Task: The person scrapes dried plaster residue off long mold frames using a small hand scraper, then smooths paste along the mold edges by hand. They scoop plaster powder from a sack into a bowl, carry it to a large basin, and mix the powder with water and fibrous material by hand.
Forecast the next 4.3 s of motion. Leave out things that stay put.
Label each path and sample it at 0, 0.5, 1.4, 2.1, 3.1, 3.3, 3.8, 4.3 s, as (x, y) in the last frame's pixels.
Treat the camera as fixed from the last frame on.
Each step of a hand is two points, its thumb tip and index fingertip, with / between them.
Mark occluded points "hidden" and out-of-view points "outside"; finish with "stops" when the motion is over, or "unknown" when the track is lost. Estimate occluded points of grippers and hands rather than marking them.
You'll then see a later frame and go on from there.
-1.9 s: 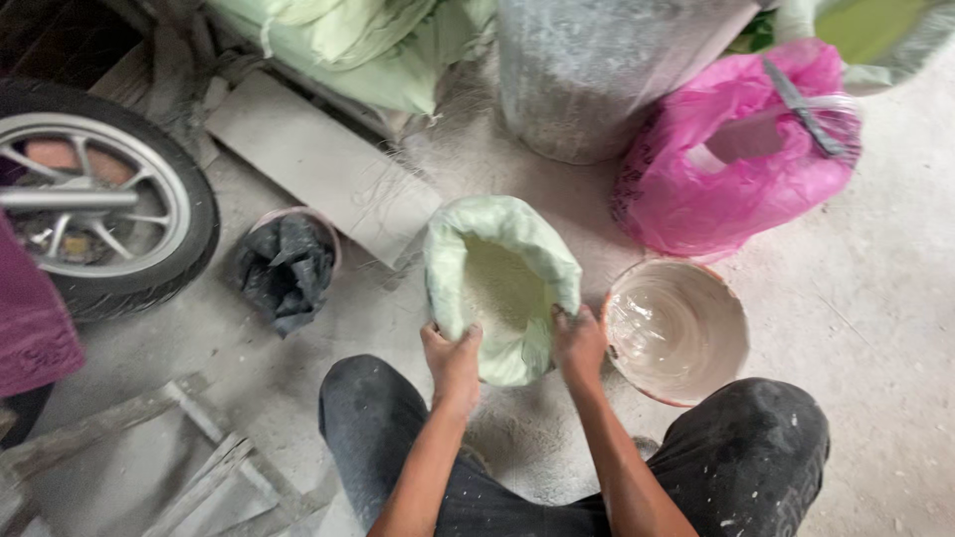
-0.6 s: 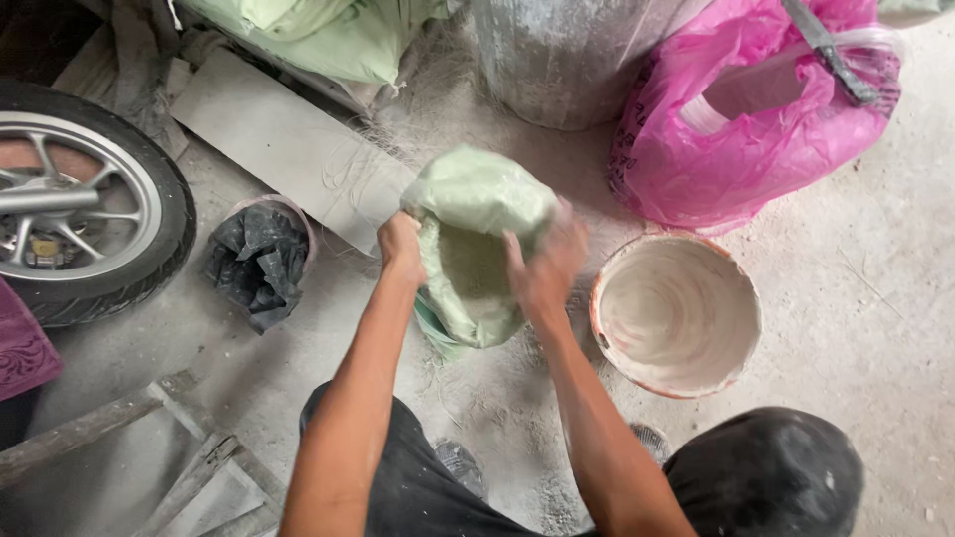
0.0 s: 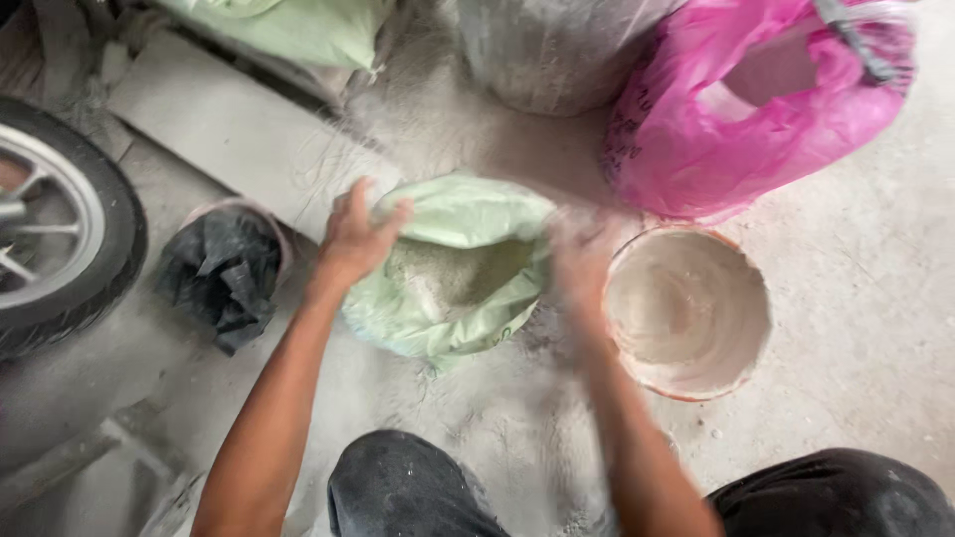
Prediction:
light green plaster sack: (451, 268) (462, 279) (494, 317) (501, 309) (491, 297) (492, 300) (492, 236) (507, 206)
left hand: (402, 213)/(365, 191) (459, 208)/(447, 230) (457, 221)/(456, 243) (483, 222)/(461, 194) (398, 268)/(425, 269) (419, 254)/(438, 269) (405, 205)/(433, 210) (493, 260)/(436, 270)
right hand: (571, 205)/(609, 196) (562, 258)/(531, 265) (501, 237)/(507, 240) (521, 419)/(564, 377) (490, 219)/(508, 212) (501, 201)/(513, 224) (522, 122)/(525, 144) (505, 269)/(515, 263)

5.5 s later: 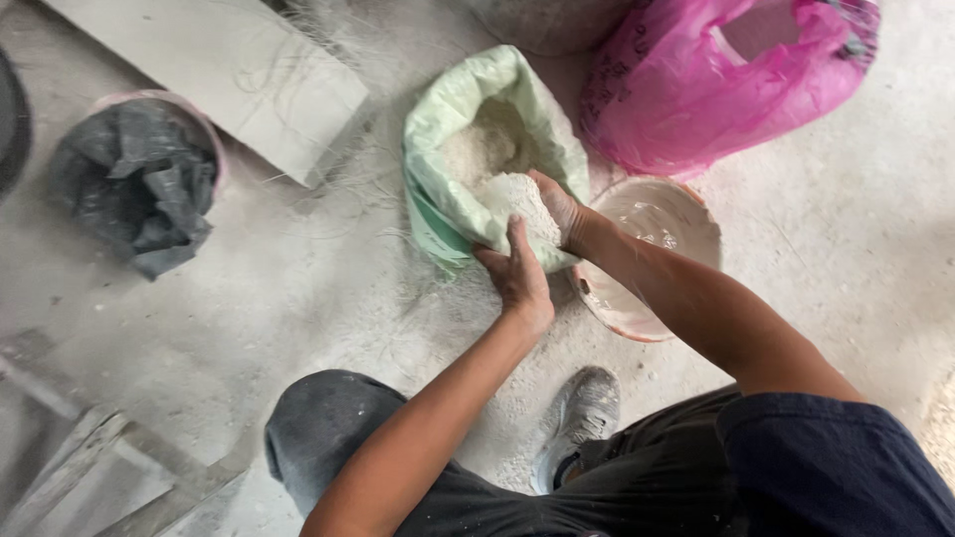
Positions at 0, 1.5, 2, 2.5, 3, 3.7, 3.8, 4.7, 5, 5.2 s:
left hand: (512, 218)/(483, 229) (506, 232)/(504, 237) (511, 228)/(500, 229) (516, 228)/(504, 235) (520, 232)/(501, 239) (528, 229)/(519, 233) (531, 228)/(519, 233) (521, 227)/(507, 234) stops
right hand: (517, 174)/(485, 192) (453, 167)/(455, 154) (505, 197)/(491, 221) (672, 175)/(627, 188) (637, 249)/(638, 233) (507, 217)/(500, 200) (506, 223)/(493, 220) (650, 249)/(639, 261) (616, 216)/(621, 215) (475, 163)/(489, 172)

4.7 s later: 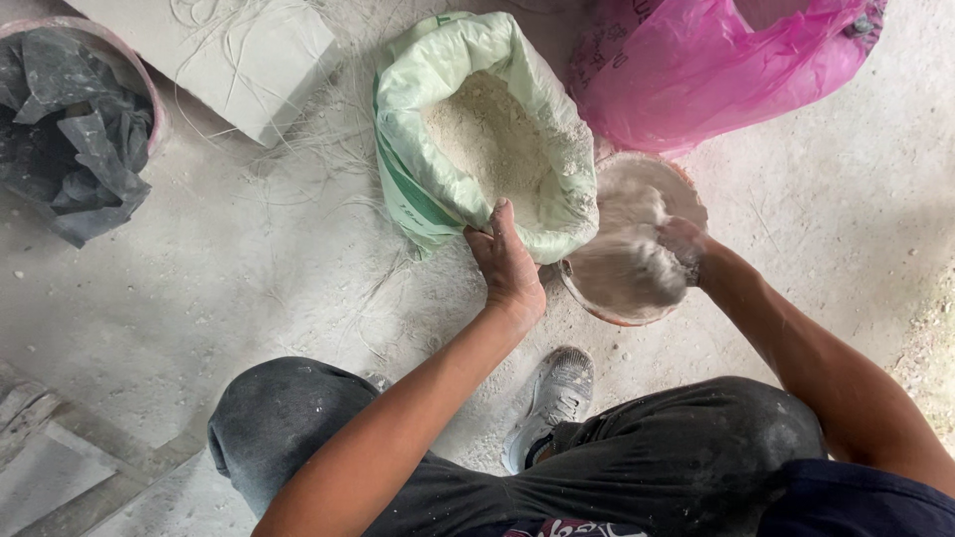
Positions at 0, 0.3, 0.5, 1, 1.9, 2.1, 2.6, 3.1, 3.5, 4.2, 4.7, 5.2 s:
right hand: (631, 229)/(620, 241) (601, 193)/(605, 192) (453, 128)/(469, 139) (474, 179)/(470, 183) (632, 216)/(616, 226) (625, 231)/(627, 232) (434, 110)/(435, 94) (467, 171)/(451, 177) (561, 147)/(530, 152) (619, 231)/(615, 204) (436, 117)/(444, 112) (476, 174)/(470, 188)

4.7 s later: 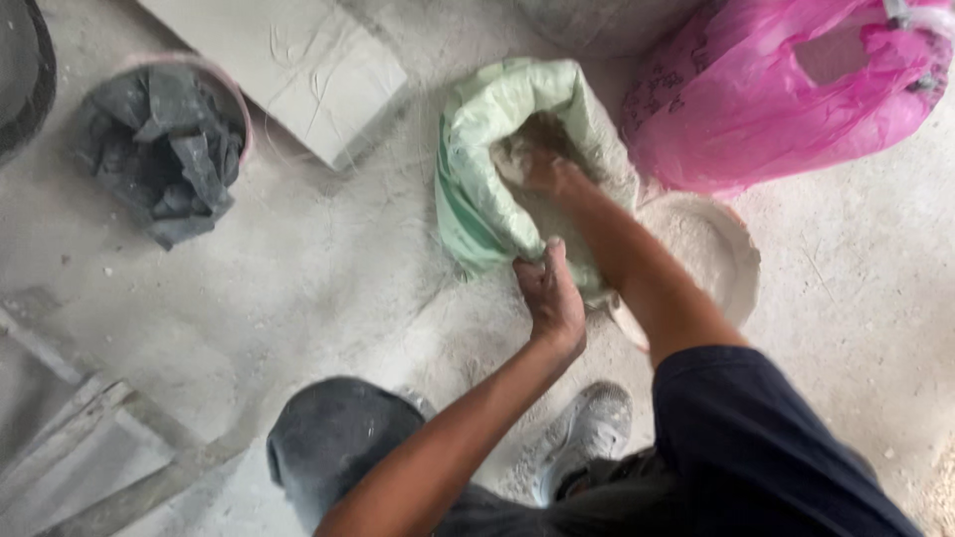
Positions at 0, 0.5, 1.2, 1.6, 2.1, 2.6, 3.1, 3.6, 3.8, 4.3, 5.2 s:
light green plaster sack: (531, 173) (534, 173) (540, 179) (539, 181) (541, 172) (541, 175) (540, 179) (537, 184) (529, 188) (506, 176) (506, 176)
left hand: (552, 241)/(545, 246) (561, 238)/(546, 243) (552, 244)/(535, 245) (552, 242)/(535, 250) (554, 234)/(538, 238) (555, 237)/(542, 243) (551, 244)/(532, 245) (540, 252)/(521, 238) (510, 267)/(489, 273) outside outside/(927, 190)
right hand: (492, 149)/(500, 145) (529, 204)/(521, 217) (694, 241)/(667, 252) (689, 244)/(690, 251) (605, 152)/(647, 120) (521, 228)/(515, 223) (673, 235)/(658, 243) (689, 271)/(685, 258) (671, 271)/(674, 275) (875, 336)/(773, 339) outside

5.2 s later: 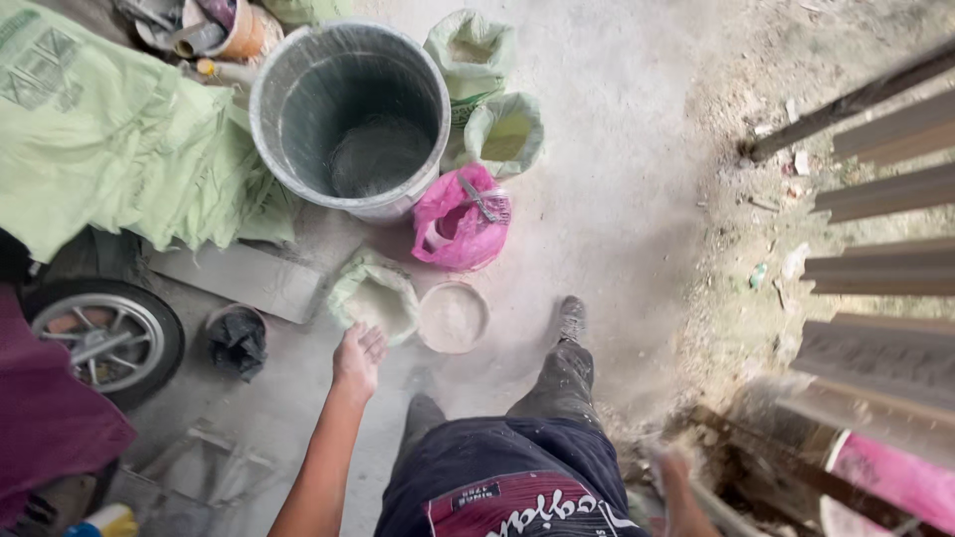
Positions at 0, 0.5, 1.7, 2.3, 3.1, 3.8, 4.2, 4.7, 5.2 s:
bunch of white fibers: hidden hidden (402, 198) (367, 139) (354, 121) (379, 165) (393, 164) (344, 109) (351, 120)
left hand: (356, 320)/(367, 319) (462, 268)/(465, 267) (364, 194)/(346, 227) (359, 190)/(343, 216) (363, 197)/(344, 222) (354, 195)/(331, 209) (354, 196)/(342, 231) stops
right hand: (639, 429)/(651, 455) (685, 205)/(684, 213) (383, 212)/(360, 206) (378, 106)/(359, 96) (340, 122)/(333, 121) (370, 171)/(357, 167) (390, 223)/(381, 225) (337, 93)/(336, 94) (329, 96)/(337, 105)

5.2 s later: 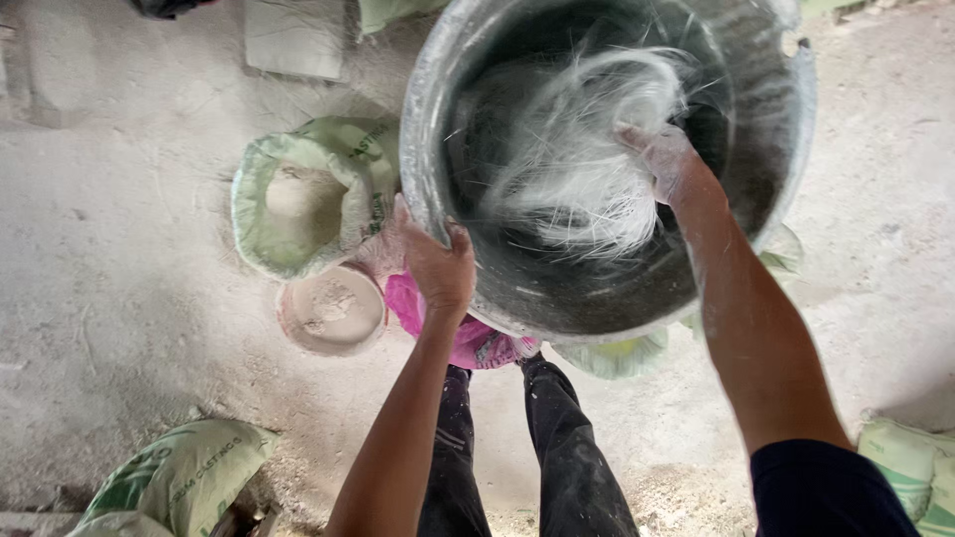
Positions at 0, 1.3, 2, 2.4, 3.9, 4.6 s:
bunch of white fibers: (589, 157) (623, 180) (604, 176) (586, 184) (504, 158) (588, 163)
left hand: (452, 226)/(397, 202) (443, 232)/(386, 211) (441, 235)/(385, 218) (442, 237)/(384, 218) (446, 238)/(393, 218) (446, 223)/(387, 205)
right hand: (627, 116)/(614, 122) (601, 161)/(619, 148) (611, 142)/(638, 110) (633, 134)/(647, 107) (533, 148)/(537, 143) (556, 160)/(602, 100)

